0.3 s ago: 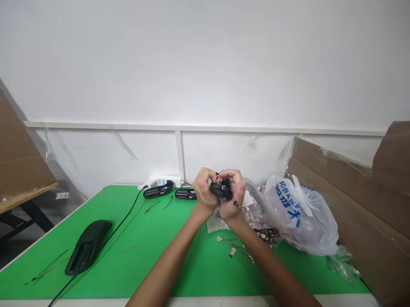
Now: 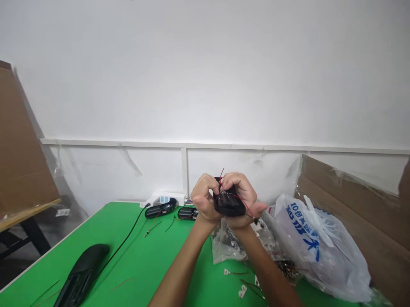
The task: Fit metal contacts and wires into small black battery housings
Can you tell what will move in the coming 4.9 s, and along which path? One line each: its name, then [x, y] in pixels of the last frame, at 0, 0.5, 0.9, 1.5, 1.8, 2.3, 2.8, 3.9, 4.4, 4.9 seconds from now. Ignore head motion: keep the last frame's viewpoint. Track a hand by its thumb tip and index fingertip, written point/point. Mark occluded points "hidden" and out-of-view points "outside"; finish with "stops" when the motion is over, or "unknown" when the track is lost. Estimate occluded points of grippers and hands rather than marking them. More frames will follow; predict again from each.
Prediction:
black battery housing with wires: [228, 200] [231, 206] [231, 207] [226, 205] [216, 202] [220, 207] [220, 203] [224, 202] stops
left hand: [194, 200]/[218, 198] [190, 196]/[225, 199] [193, 194]/[226, 199] [189, 186]/[221, 198] [183, 174]/[214, 195] [195, 178]/[218, 198] [195, 176]/[217, 195] [193, 183]/[219, 195] stops
right hand: [267, 204]/[226, 193] [271, 197]/[232, 200] [267, 193]/[231, 201] [255, 191]/[230, 198] [229, 188]/[226, 191] [224, 189]/[226, 200] [222, 185]/[221, 194] [257, 195]/[225, 197] stops

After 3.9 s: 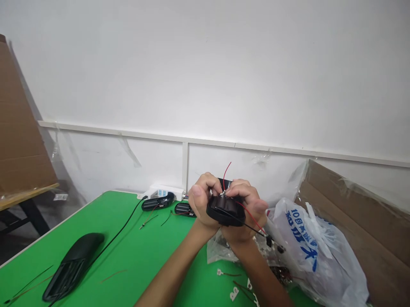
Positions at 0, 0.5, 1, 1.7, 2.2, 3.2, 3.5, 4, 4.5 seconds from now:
left hand: [194, 185]/[221, 198] [195, 186]/[219, 198] [197, 184]/[221, 197] [198, 185]/[222, 195] [196, 185]/[224, 197] [202, 185]/[222, 197] [202, 186]/[222, 200] [195, 192]/[212, 194] [193, 199]/[213, 202]

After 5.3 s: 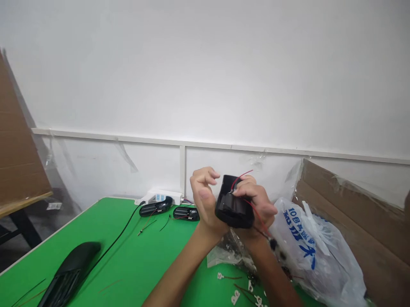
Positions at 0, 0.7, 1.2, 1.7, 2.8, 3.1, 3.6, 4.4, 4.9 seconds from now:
black battery housing with wires: [233, 205] [219, 165] [225, 169] [220, 171] [223, 179] [220, 178] [207, 180] [214, 181] [214, 180]
left hand: [200, 189]/[215, 185] [213, 160]/[217, 155] [215, 168]/[231, 160] [207, 164]/[225, 168] [200, 180]/[225, 167] [202, 176]/[223, 167] [187, 178]/[217, 171] [193, 181]/[221, 170] [193, 180]/[218, 174]
right hand: [269, 211]/[233, 199] [256, 174]/[244, 171] [225, 183]/[221, 189] [222, 188]/[217, 188] [216, 194]/[212, 196] [216, 190]/[213, 194] [216, 196]/[214, 195] [220, 196]/[217, 206] [216, 195]/[213, 204]

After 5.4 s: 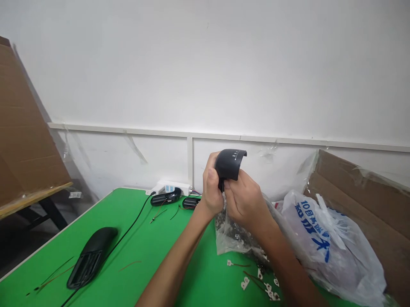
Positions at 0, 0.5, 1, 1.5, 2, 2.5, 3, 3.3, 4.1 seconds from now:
black battery housing with wires: [228, 166] [230, 167] [230, 161] [241, 158] [258, 162] [244, 177] [254, 197] [251, 187] [246, 191]
left hand: [208, 167]/[229, 159] [209, 168]/[232, 155] [213, 155]/[236, 155] [228, 148]/[237, 148] [233, 165]/[219, 151] [247, 194]/[239, 157] [258, 216]/[251, 173] [255, 200]/[247, 163] [269, 242]/[248, 171]
right hand: [227, 184]/[222, 190] [229, 183]/[222, 186] [232, 176]/[230, 182] [256, 168]/[254, 170] [273, 164]/[266, 166] [256, 174]/[241, 188] [309, 202]/[272, 220] [280, 184]/[264, 195] [245, 176]/[245, 193]

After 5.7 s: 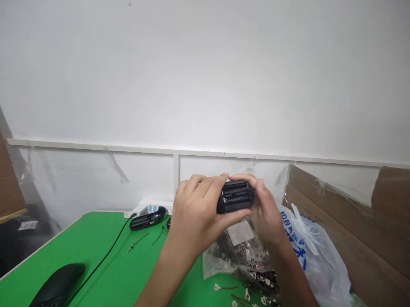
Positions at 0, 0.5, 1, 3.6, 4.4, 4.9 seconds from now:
black battery housing with wires: [233, 196] [233, 196] [207, 252] hidden hidden hidden
black battery housing: [169, 223] [169, 223] [169, 223] [169, 223] [186, 223] [181, 215]
metal contact with wire: hidden hidden hidden hidden [294, 287] [242, 237]
left hand: [251, 212]/[230, 178] [252, 209]/[234, 177] [218, 280]/[197, 235] outside/[75, 295] [190, 230]/[188, 215] [189, 215]/[187, 213]
right hand: [259, 177]/[231, 178] [246, 184]/[232, 181] [218, 231]/[204, 229] [285, 296]/[282, 281] outside/[305, 303] [241, 234]/[242, 247]

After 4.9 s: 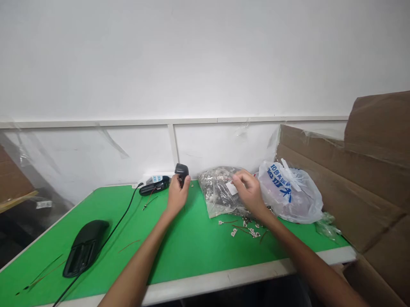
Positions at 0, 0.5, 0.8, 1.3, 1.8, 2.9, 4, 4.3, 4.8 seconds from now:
black battery housing: [181, 174] [198, 190] [198, 190] [199, 190] [199, 191] stops
metal contact with wire: [235, 178] [212, 186] stops
left hand: [189, 175]/[186, 176] [193, 182]/[207, 184] [192, 182]/[203, 186] [193, 182]/[205, 187] [193, 183]/[205, 187] [194, 183]/[206, 187] stops
right hand: [234, 175]/[236, 186] [214, 184]/[215, 191] [214, 185]/[215, 190] [213, 188]/[213, 190] stops

